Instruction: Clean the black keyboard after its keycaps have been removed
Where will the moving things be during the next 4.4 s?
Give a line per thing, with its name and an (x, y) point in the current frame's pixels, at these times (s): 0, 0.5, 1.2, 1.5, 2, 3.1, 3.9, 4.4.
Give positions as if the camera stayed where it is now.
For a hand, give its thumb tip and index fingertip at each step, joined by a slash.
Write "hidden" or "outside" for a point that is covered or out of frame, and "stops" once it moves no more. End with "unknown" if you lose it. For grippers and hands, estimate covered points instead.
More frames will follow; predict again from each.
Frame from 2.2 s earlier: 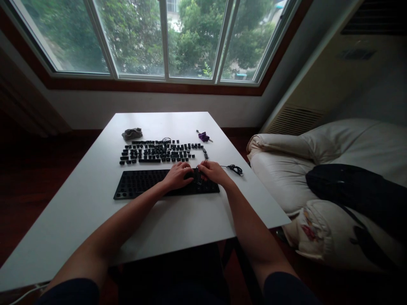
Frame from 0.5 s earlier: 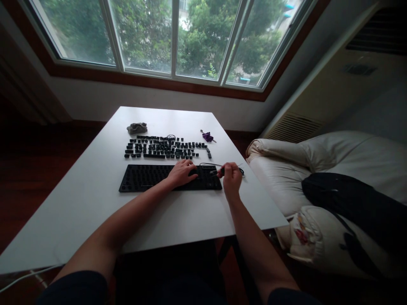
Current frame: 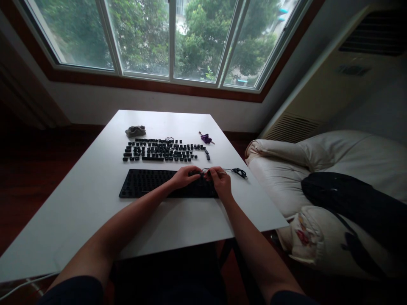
wire keycap puller: (209, 172) (209, 172) (210, 173) (212, 172) (215, 171) (216, 171) (220, 174) (220, 173)
black keycap: (203, 174) (203, 173) (201, 174) (198, 171) (196, 158) (194, 158) hidden hidden
left hand: (200, 176)/(203, 173) (203, 179)/(204, 171) (200, 179)/(203, 176) (198, 173)/(200, 171) (197, 161)/(197, 159) (195, 161)/(195, 159) (199, 189)/(202, 176) (198, 188)/(201, 177)
right hand: (212, 170)/(209, 171) (211, 170)/(207, 171) (215, 168)/(211, 171) (216, 168)/(212, 171) (220, 167)/(216, 171) (221, 167)/(216, 170) (218, 172)/(216, 174) (220, 174)/(221, 165)

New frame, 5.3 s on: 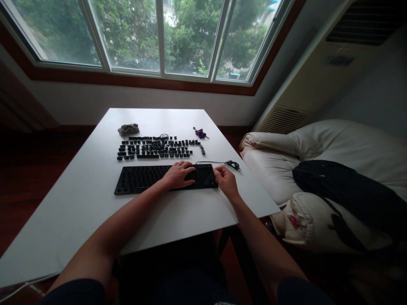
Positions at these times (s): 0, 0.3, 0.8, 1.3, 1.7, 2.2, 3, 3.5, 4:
wire keycap puller: (217, 175) (212, 174) (209, 173) (212, 182) (214, 178) (221, 173) (220, 166) stops
black keycap: hidden hidden hidden hidden hidden (215, 177) (193, 165) (194, 153) (199, 154)
left hand: (194, 181)/(197, 171) (194, 182)/(197, 170) (194, 182)/(197, 171) (194, 182)/(197, 171) (194, 181)/(197, 171) (195, 181)/(197, 172) (194, 166)/(194, 164) (196, 157)/(196, 154) (200, 156)/(200, 156)
right hand: (215, 170)/(215, 172) (212, 170)/(212, 172) (210, 171)/(209, 172) (210, 181)/(209, 181) (211, 177)/(209, 179) (222, 166)/(218, 171) (218, 162)/(215, 165) stops

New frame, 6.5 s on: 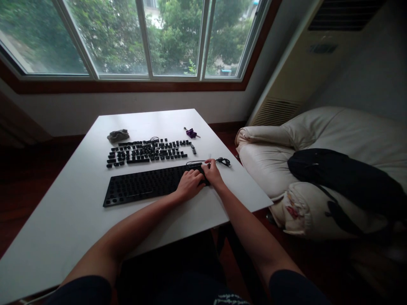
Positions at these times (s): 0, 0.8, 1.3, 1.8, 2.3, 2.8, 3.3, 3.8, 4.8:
wire keycap puller: (207, 165) (219, 166) (212, 169) (208, 168) (208, 175) (218, 151) (200, 155) stops
black keycap: hidden hidden hidden hidden (203, 178) (207, 161) (191, 163) (188, 163) (189, 166)
left hand: (204, 185)/(203, 182) (194, 185)/(199, 176) (193, 185)/(197, 174) (192, 185)/(197, 175) (192, 185)/(197, 175) (193, 185)/(197, 176) (189, 165)/(192, 165) (187, 166)/(188, 165) (190, 170)/(194, 165)
right hand: (203, 165)/(204, 163) (221, 163)/(219, 161) (206, 170)/(207, 171) (203, 173)/(203, 172) (203, 176)/(202, 175) (216, 154)/(217, 155) (196, 157)/(197, 158) (193, 155)/(194, 158) (197, 157)/(197, 161)

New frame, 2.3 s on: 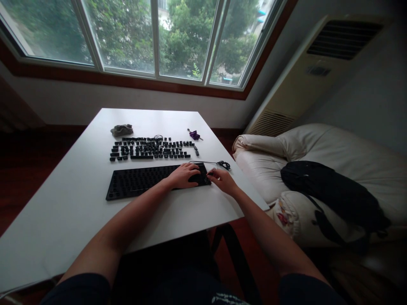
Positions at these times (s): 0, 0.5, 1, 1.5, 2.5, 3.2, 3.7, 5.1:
wire keycap puller: (214, 175) (227, 153) (209, 156) (206, 156) (207, 158) (205, 161) (204, 161) (210, 159)
black keycap: (208, 178) (216, 162) (199, 162) (196, 163) (195, 166) (197, 168) (197, 168) (194, 164)
left hand: (197, 184)/(202, 175) (198, 185)/(202, 176) (197, 165)/(198, 165) (194, 165)/(194, 165) (197, 169)/(201, 165) (195, 173)/(199, 171) (196, 172)/(199, 170) (196, 168)/(197, 165)
right hand: (209, 176)/(207, 176) (226, 156)/(225, 157) (205, 157)/(204, 158) (202, 155)/(201, 159) (205, 158)/(204, 161) (201, 160)/(201, 163) (202, 159)/(203, 163) (208, 156)/(208, 160)

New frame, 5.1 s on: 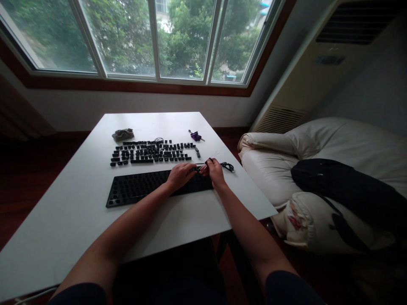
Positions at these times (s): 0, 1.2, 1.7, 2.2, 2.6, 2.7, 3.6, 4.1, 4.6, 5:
wire keycap puller: (209, 162) (210, 160) (210, 160) (224, 155) (212, 158) (211, 158) (208, 150) (207, 151) stops
black keycap: (193, 168) (194, 156) (194, 156) (190, 158) (190, 158) (190, 158) hidden hidden hidden hidden
left hand: (196, 172)/(196, 168) (196, 159)/(196, 157) (196, 159)/(196, 157) (188, 157)/(188, 156) (161, 200)/(167, 180) (158, 200)/(165, 180) (150, 187)/(156, 170) (92, 159)/(96, 159) (96, 160)/(101, 161) (97, 159)/(101, 161)
right hand: (207, 159)/(208, 163) (211, 158)/(210, 163) (211, 158)/(210, 163) (221, 156)/(220, 158) (210, 161)/(209, 163) (208, 161)/(207, 163) (205, 152)/(207, 153) (185, 139)/(187, 141) (111, 134)/(108, 125) (111, 129)/(111, 128)

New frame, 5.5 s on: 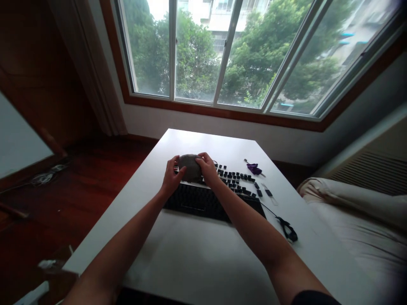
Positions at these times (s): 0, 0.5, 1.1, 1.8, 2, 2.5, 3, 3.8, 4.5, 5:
gray cleaning cloth: (189, 166) (200, 187) (195, 184) (180, 182) (175, 182) (187, 191) (177, 187) (216, 194) (200, 195) (244, 203)
left hand: (183, 168)/(178, 157) (201, 178)/(200, 172) (197, 173)/(196, 171) (170, 188)/(170, 185) (170, 190)/(172, 187) (169, 190)/(173, 183) (170, 190)/(174, 185) (171, 185)/(175, 184) (184, 189)/(187, 186) (184, 189)/(187, 186)
right hand: (196, 159)/(198, 158) (210, 185)/(211, 183) (203, 177)/(202, 177) (179, 182)/(177, 182) (173, 184)/(172, 184) (185, 190)/(182, 190) (174, 187)/(171, 185) (216, 196)/(212, 194) (205, 197)/(200, 196) (251, 207)/(243, 205)

